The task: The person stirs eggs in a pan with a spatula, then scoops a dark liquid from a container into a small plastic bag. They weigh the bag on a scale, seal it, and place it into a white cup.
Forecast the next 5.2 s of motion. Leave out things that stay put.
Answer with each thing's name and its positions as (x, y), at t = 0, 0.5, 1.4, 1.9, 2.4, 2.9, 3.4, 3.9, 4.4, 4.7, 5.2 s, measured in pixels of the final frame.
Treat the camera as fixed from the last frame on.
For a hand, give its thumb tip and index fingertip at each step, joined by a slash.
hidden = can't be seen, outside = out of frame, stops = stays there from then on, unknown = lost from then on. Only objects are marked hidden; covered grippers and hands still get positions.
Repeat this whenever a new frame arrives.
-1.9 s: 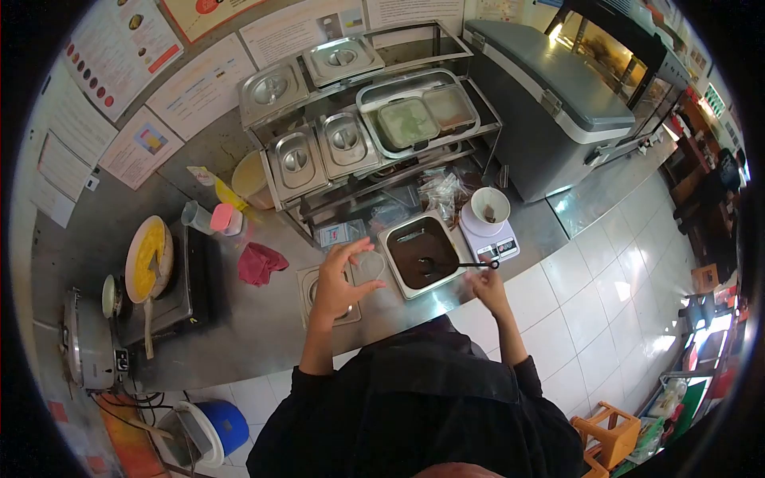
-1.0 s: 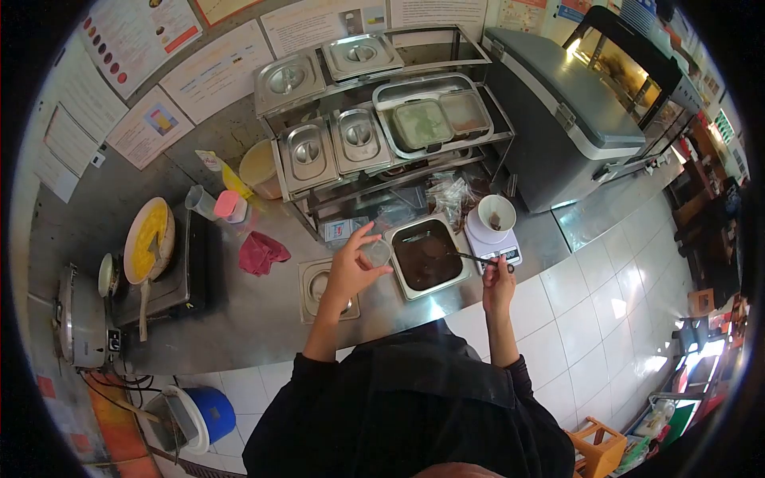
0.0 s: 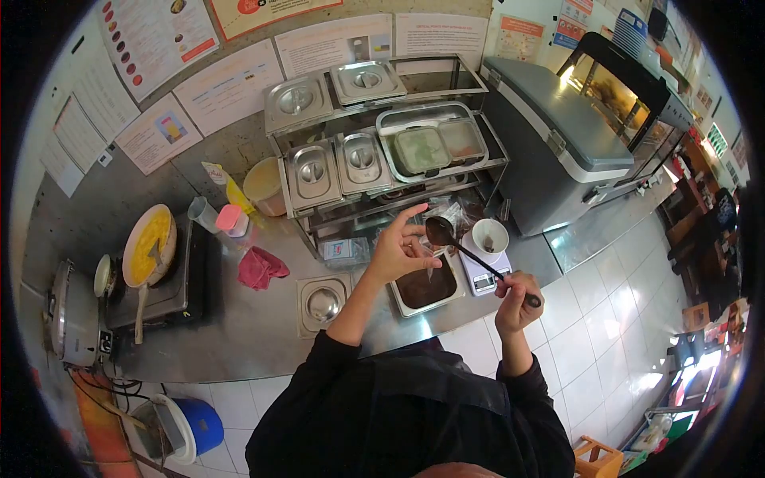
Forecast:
black ladle: (480, 263) (472, 268) (486, 244) (467, 291) stops
small clear plastic bag: (428, 253) (425, 254) (420, 254) (435, 226) (499, 226) (500, 233) (493, 236) (488, 238) (483, 223) (473, 224) (454, 223)
small clear plastic bag: (489, 241) (489, 241) (489, 241) (489, 241) (525, 212) (483, 225) (469, 224) (452, 226) hidden hidden hidden
left hand: (437, 265)/(424, 206) (435, 265)/(422, 208) (427, 265)/(410, 217) (444, 238)/(430, 197) (508, 236)/(505, 197) (492, 218)/(489, 214) (470, 210)/(467, 205) (452, 226)/(447, 215) (475, 214)/(472, 210) (471, 212)/(468, 205) (451, 213)/(445, 204)
right hand: (519, 285)/(507, 282) (504, 293)/(502, 289) (530, 253)/(519, 253) (523, 247)/(516, 243) (533, 223)/(535, 222) (510, 225)/(510, 224) (483, 213)/(485, 214) (490, 231)/(498, 231) (492, 217)/(491, 217) (483, 213)/(483, 211) (466, 216)/(467, 214)

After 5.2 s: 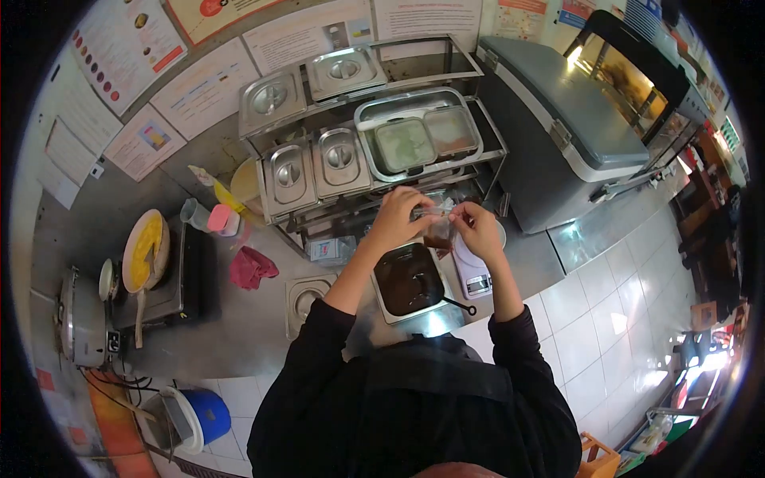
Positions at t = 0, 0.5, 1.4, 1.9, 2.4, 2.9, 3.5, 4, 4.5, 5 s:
small clear plastic bag: (439, 228) (455, 218) (453, 220) (432, 217) hidden hidden hidden hidden hidden hidden
small clear plastic bag: hidden hidden (373, 225) (377, 235) (402, 301) (403, 291) (394, 301) (389, 314) (388, 309) (340, 291)
left hand: (433, 219)/(426, 208) (382, 240)/(377, 232) (370, 224)/(367, 225) (368, 244)/(365, 237) (402, 315)/(401, 307) (399, 310)/(398, 305) (382, 306)/(375, 304) (402, 333)/(403, 293) (399, 329)/(397, 288) (355, 310)/(341, 276)
right hand: (451, 220)/(454, 218) (463, 218)/(462, 206) (456, 232)/(461, 225) (425, 229)/(431, 210) (414, 312)/(407, 298) (397, 313)/(410, 310) (408, 310)/(415, 310) (404, 314)/(412, 312) (401, 306)/(411, 309) (454, 300)/(459, 293)

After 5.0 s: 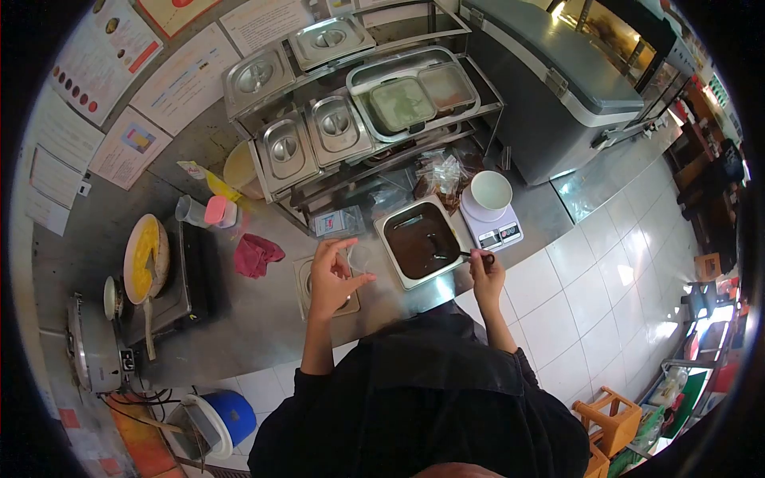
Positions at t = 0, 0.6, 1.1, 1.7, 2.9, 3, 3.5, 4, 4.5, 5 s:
black ladle: (463, 253) (462, 251) (469, 208) (486, 209) (482, 225) (485, 220) (485, 240) (463, 261) stops
small clear plastic bag: (355, 259) (357, 255) (391, 208) (432, 210) (424, 213) (426, 214) (386, 205) (491, 184) (492, 193) (492, 193)
left hand: (374, 277)/(355, 243) (369, 275)/(351, 240) (404, 231)/(392, 197) (438, 229)/(430, 190) (430, 232)/(422, 195) (431, 233)/(424, 195) (395, 224)/(381, 195) (504, 190)/(496, 161) (405, 181)/(401, 170) (405, 177)/(406, 171)
right hand: (471, 256)/(475, 249) (489, 250)/(479, 251) (514, 212)/(504, 213) (539, 226)/(526, 218) (531, 249)/(518, 239) (536, 238)/(523, 233) (518, 246)/(507, 245) (490, 320)/(497, 302) (496, 329)/(504, 332) (497, 325)/(505, 326)

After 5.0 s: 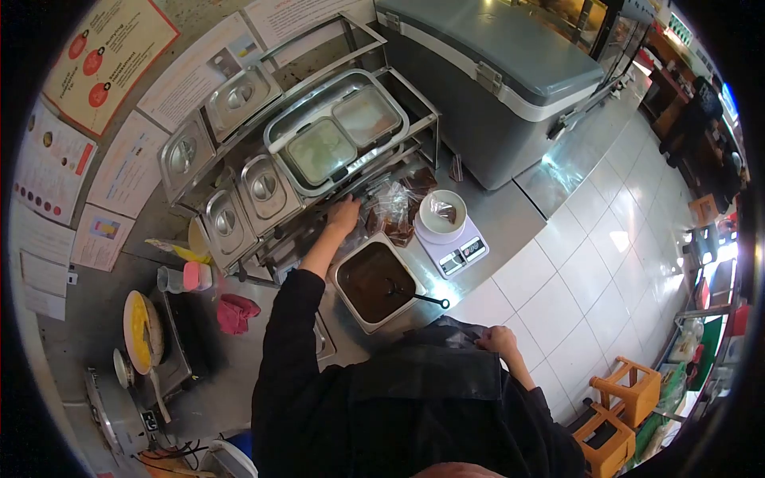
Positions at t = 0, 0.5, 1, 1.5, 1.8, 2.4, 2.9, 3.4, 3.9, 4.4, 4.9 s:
black ladle: (418, 296) (418, 296) (418, 296) (418, 296) (418, 296) (418, 296) (418, 296) (418, 296) (398, 297) (416, 277) (412, 257)
small clear plastic bag: hidden (343, 239) (292, 329) (313, 362) (326, 326) (328, 326) (348, 339) (311, 325) (305, 321) (303, 315) (330, 282)
left hand: (355, 213)/(355, 205) (335, 241)/(333, 229) (293, 337)/(294, 333) (304, 349)/(308, 347) (315, 335)/(314, 337) (328, 329)/(312, 313) (365, 358)/(346, 318) (328, 337)/(301, 307) (321, 333)/(292, 302) (318, 328)/(292, 296) (347, 296)/(318, 253)
right hand: (476, 343)/(486, 341) (476, 304)/(481, 298) (298, 343)/(297, 330) (315, 351)/(314, 349) (336, 337)/(345, 331) (353, 334)/(359, 330) (359, 334)/(372, 333) (418, 326)/(430, 305) (419, 302)/(415, 300) (457, 282)/(447, 283) (466, 263)/(453, 263)

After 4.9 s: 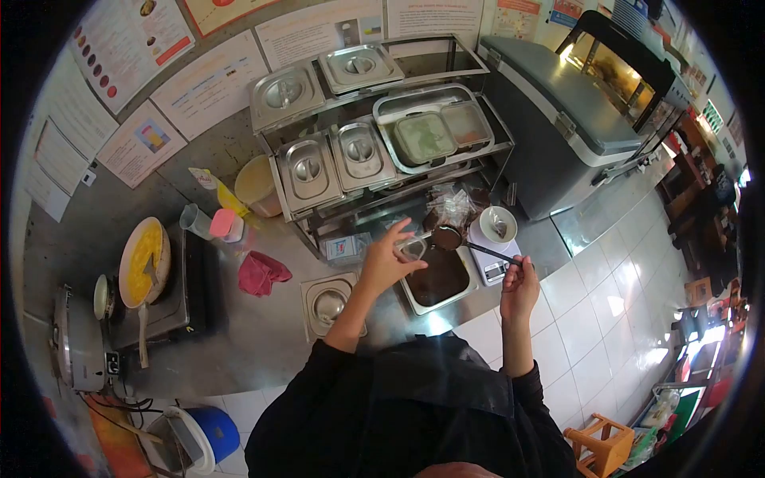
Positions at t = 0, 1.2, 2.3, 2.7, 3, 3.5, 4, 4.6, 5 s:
black ladle: (480, 249) (479, 273) (501, 250) (468, 290) (475, 283) stops
small clear plastic bag: (498, 226) (498, 226) (498, 226) (498, 226) (498, 222) (528, 217) (513, 242) (503, 254) (531, 289)
small clear plastic bag: (412, 250) (437, 246) (439, 248) (379, 252) (424, 235) (498, 224) stops
left hand: (424, 266)/(408, 220) (453, 262)/(437, 206) (448, 265)/(435, 213) (397, 263)/(373, 218) (441, 251)/(429, 203) (517, 229)/(513, 189) (531, 234)/(527, 227) (527, 253)/(526, 247) (455, 238)/(450, 235)
right hand: (531, 258)/(519, 257) (512, 303)/(506, 296) (555, 268)/(538, 263) (498, 288)/(487, 291) (504, 226)/(512, 227) (543, 220)/(542, 219) (553, 248)/(552, 245) (532, 260)/(533, 260) (548, 263)/(549, 267)

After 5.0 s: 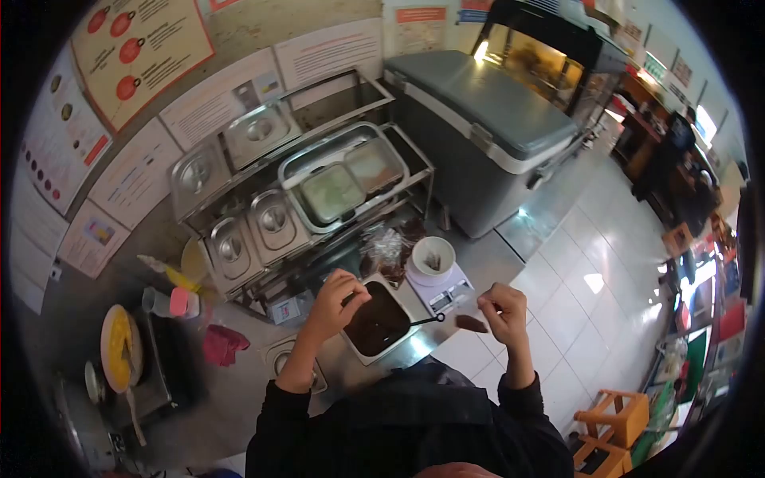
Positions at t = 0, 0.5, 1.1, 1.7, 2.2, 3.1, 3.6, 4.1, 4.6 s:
small clear plastic bag: (475, 318) (387, 244) hidden hidden hidden hidden hidden hidden hidden
small clear plastic bag: (433, 259) (432, 258) (432, 256) (400, 271) (392, 280) (394, 247) hidden hidden hidden
small clear plastic bag: hidden hidden hidden hidden hidden hidden (346, 278) (297, 295) hidden
left hand: (368, 298)/(363, 295) (336, 287)/(331, 289) (352, 280)/(347, 285) (392, 272)/(377, 237) (399, 287)/(386, 237) (327, 292)/(325, 285) (341, 286)/(339, 284) (306, 304)/(301, 304) (187, 451)/(185, 449)
right hand: (476, 299)/(479, 302) (398, 244)/(402, 240) (434, 250)/(439, 247) (418, 270)/(418, 264) (407, 288)/(408, 282) (409, 237)/(406, 233) (536, 435)/(569, 434) (514, 413)/(539, 405) (131, 380)/(122, 364)

